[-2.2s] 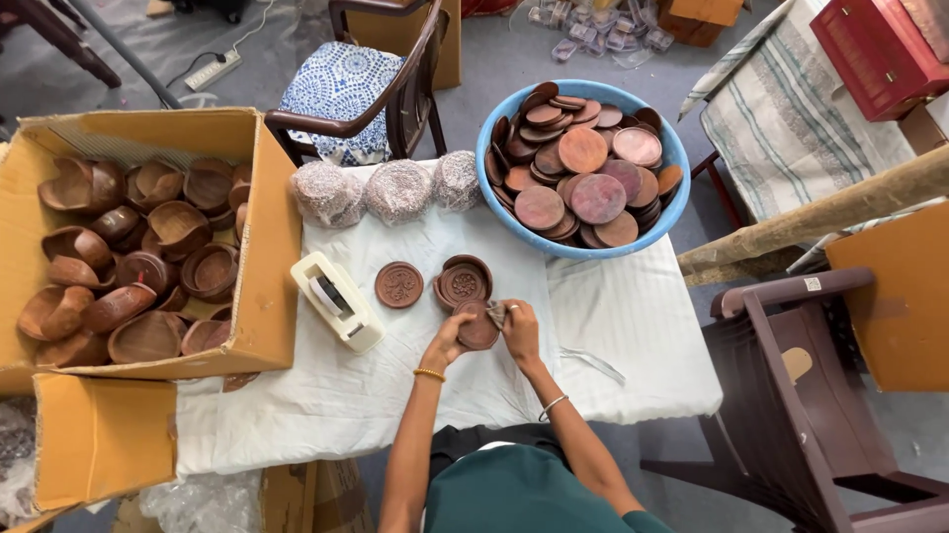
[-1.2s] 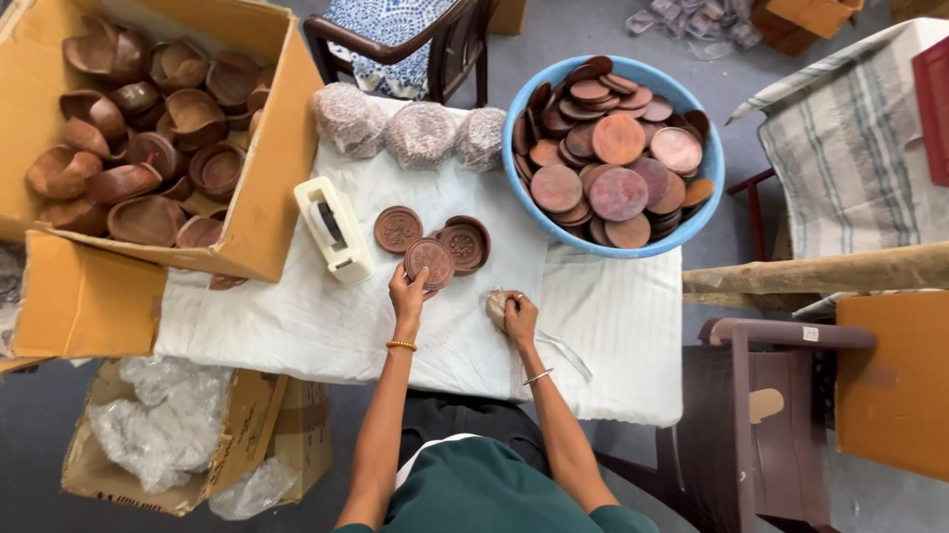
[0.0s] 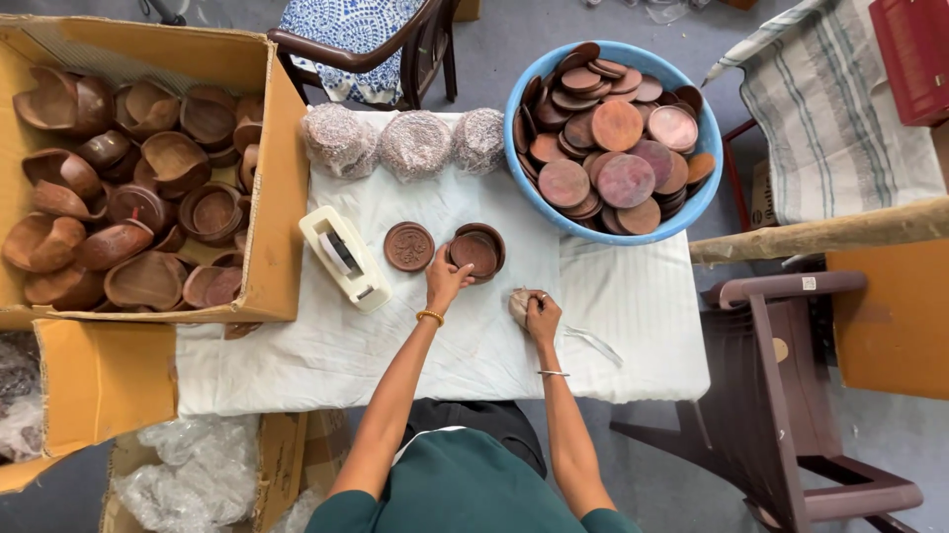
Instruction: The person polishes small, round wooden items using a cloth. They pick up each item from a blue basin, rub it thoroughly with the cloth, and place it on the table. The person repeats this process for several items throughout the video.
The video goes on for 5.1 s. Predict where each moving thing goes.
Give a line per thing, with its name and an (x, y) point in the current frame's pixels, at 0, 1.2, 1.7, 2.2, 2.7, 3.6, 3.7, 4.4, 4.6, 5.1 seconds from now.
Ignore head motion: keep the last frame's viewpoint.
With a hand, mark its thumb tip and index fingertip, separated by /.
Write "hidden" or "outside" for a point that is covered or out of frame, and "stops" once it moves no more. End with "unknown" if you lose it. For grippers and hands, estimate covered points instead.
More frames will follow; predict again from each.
round carved wooden coaster: (409, 246) (402, 237) (479, 264) (473, 295) (475, 298) (460, 282) (461, 281) (465, 273) (466, 272) (469, 267)
small beige polishing cloth: (520, 305) (515, 307) (453, 321) (465, 287) (486, 282) (470, 283) (455, 272) (461, 258) (451, 272) (447, 245)
left hand: (474, 263)/(458, 247) (417, 261)/(396, 229) (443, 287)/(453, 273) (479, 319)/(487, 304) (483, 332)/(474, 277) (470, 307)/(454, 267) (464, 301)/(452, 276) (451, 292)/(448, 259) (453, 299)/(460, 267) (443, 297)/(448, 258)
right hand: (535, 297)/(529, 289) (527, 297)/(520, 291) (456, 298)/(451, 278) (489, 290)/(470, 272) (497, 272)/(486, 260) (475, 297)/(485, 270) (453, 310)/(457, 273) (459, 289)/(458, 257) (453, 282)/(448, 255) (442, 289)/(440, 256)

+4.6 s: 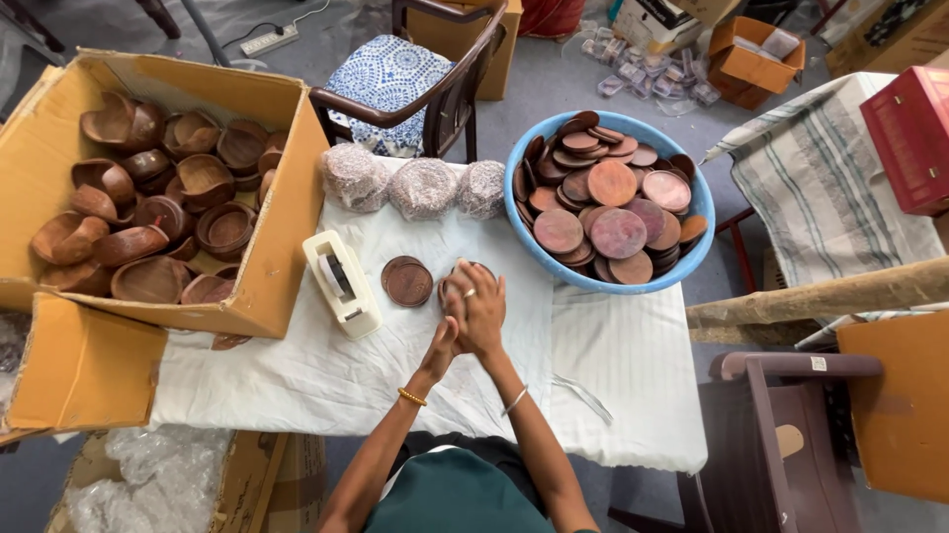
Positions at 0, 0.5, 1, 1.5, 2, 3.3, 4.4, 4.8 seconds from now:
round carved wooden coaster: (465, 298) (468, 293) (454, 297) (456, 314) (470, 323) (457, 310) (464, 303) (454, 294)
small beige polishing cloth: (449, 290) (448, 265) (428, 278) (475, 283) (485, 297) (447, 301) (459, 328) (453, 319)
left hand: (449, 318)/(460, 294) (439, 313)/(449, 283) (427, 306)/(442, 284) (437, 321)/(456, 296) (450, 329)/(467, 301) (462, 326)/(459, 291) (411, 305)/(457, 289) (403, 303)/(444, 279)
right hand: (450, 300)/(448, 275) (440, 306)/(440, 276) (433, 315)/(429, 285) (474, 298)/(475, 276) (485, 290)/(475, 290) (455, 296)/(459, 285) (462, 314)/(475, 297) (449, 319)/(460, 287)

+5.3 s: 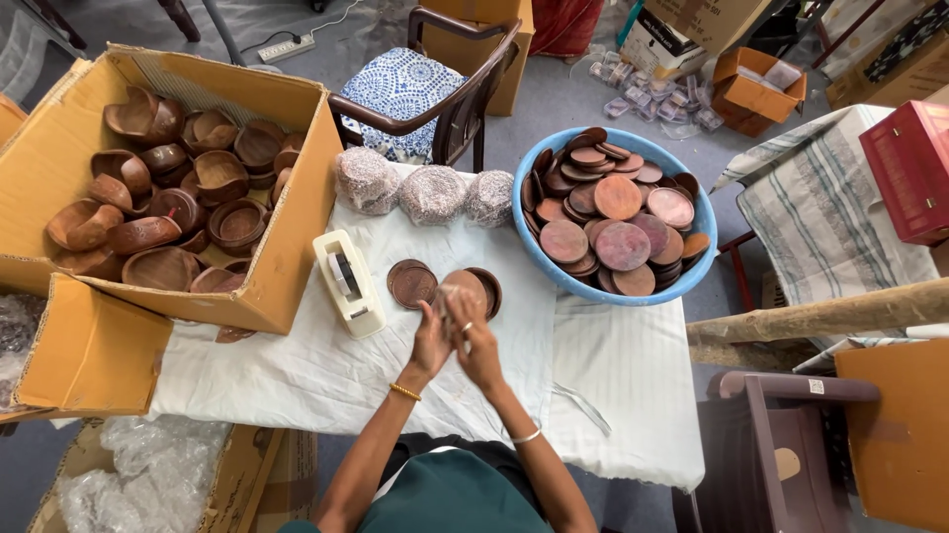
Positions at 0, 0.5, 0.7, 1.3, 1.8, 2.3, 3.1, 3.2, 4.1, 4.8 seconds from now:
small beige polishing cloth: (448, 306) (441, 296) (439, 286) (431, 286) (426, 285) (433, 288) (465, 277) (447, 300) (473, 287) (478, 270)
left hand: (421, 303)/(452, 284) (421, 295)/(452, 282) (427, 298)/(454, 283) (418, 299)/(447, 283) (405, 297)/(434, 283) (424, 295)/(448, 285) (435, 290)/(449, 279) (422, 288)/(445, 284) (438, 298)/(453, 292) (446, 297)/(460, 289)
right hand: (461, 322)/(456, 293) (444, 324)/(451, 288) (438, 322)/(438, 289) (436, 319)/(432, 289) (418, 333)/(422, 295) (438, 323)/(434, 293) (454, 301)/(473, 269) (441, 327)/(457, 290) (463, 303)/(479, 272) (471, 299)/(481, 268)

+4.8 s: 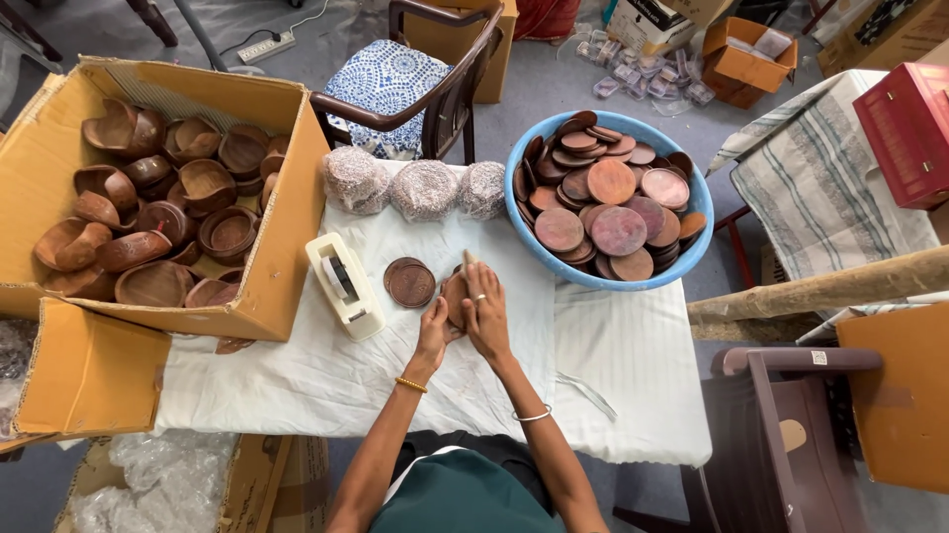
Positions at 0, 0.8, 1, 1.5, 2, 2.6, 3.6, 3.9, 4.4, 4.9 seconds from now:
round carved wooden coaster: (457, 299) (468, 293) (471, 294) (475, 286) (465, 290) (471, 298) (478, 292) (470, 295) (485, 286) (470, 293)
small beige polishing cloth: (470, 268) (478, 271) (486, 271) (493, 276) (469, 276) (469, 276) (495, 268) (471, 271) (507, 294) (471, 274)
left hand: (441, 297)/(454, 288) (459, 308)/(462, 290) (461, 301)/(469, 288) (463, 300)/(469, 287) (467, 302)/(472, 291) (474, 310)/(474, 293) (473, 304)/(470, 287) (474, 306)/(474, 289) (476, 298)/(473, 282) (468, 306)/(472, 284)
right hand: (465, 298)/(473, 266) (489, 281)/(481, 262) (491, 290)/(493, 263) (490, 287)/(493, 264) (476, 292)/(471, 269) (487, 293)/(486, 271) (492, 289)/(506, 263) (475, 296)/(471, 272) (490, 296)/(511, 267) (470, 304)/(469, 279)

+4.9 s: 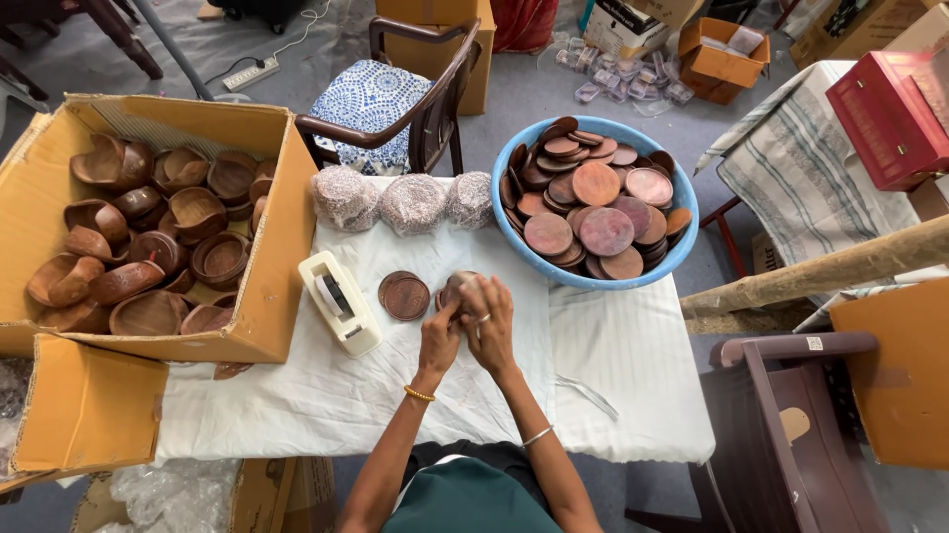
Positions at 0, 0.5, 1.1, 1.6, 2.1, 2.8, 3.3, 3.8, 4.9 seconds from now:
small beige polishing cloth: (458, 284) (453, 287) (491, 296) (434, 295) (471, 280) (478, 314) (447, 293) (442, 294) (456, 287)
left hand: (459, 316)/(462, 294) (465, 312)/(464, 291) (462, 312)/(459, 306) (451, 319)/(450, 310) (459, 315)/(455, 299) (465, 319)/(458, 305) stops
right hand: (460, 314)/(457, 290) (461, 318)/(471, 286) (475, 301)/(498, 271) (455, 321)/(442, 297) (475, 299)/(479, 273) (492, 301)/(479, 288) (456, 318)/(446, 299) (459, 315)/(454, 295) (456, 312)/(456, 287)

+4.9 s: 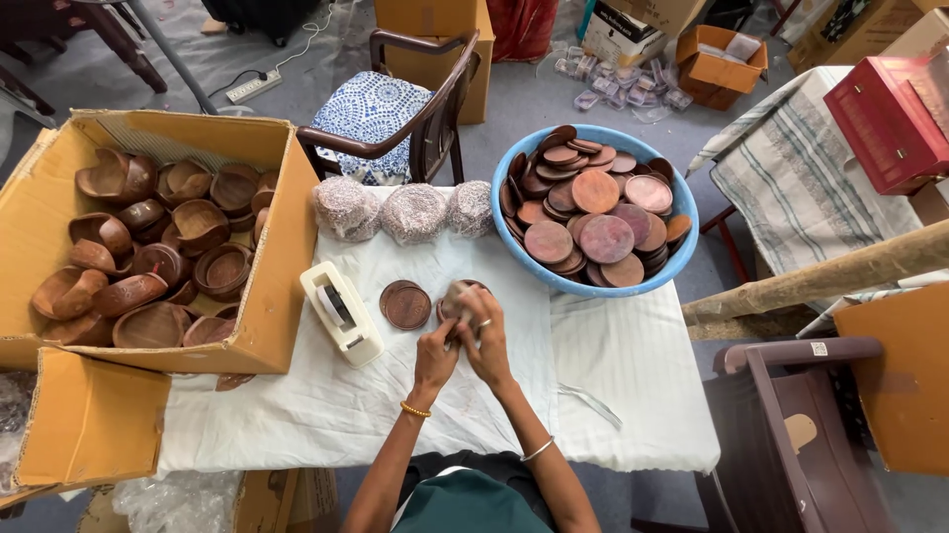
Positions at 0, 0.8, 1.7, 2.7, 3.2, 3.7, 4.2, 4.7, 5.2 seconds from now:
round carved wooden coaster: (455, 324) (467, 310) (452, 307) (442, 313) (463, 304) (453, 307) (457, 315) (455, 304) (471, 322)
small beige polishing cloth: (455, 298) (488, 317) (476, 316) (445, 310) (454, 323) (466, 320) (464, 327) (448, 331) (491, 321)
left hand: (460, 332)/(459, 319) (465, 324)/(458, 309) (450, 313)/(438, 294) (422, 299)/(454, 285) (437, 292)/(476, 280) (425, 288)/(461, 274) (452, 303)/(475, 287) (431, 295)/(461, 277) (460, 311)/(478, 293)
right hand: (456, 324)/(455, 298) (481, 313)/(482, 294) (472, 316)/(479, 294) (443, 324)/(440, 297) (462, 321)/(464, 296) (471, 329)/(464, 314) (472, 313)/(476, 296) (457, 338)/(455, 324) (487, 321)/(487, 309)

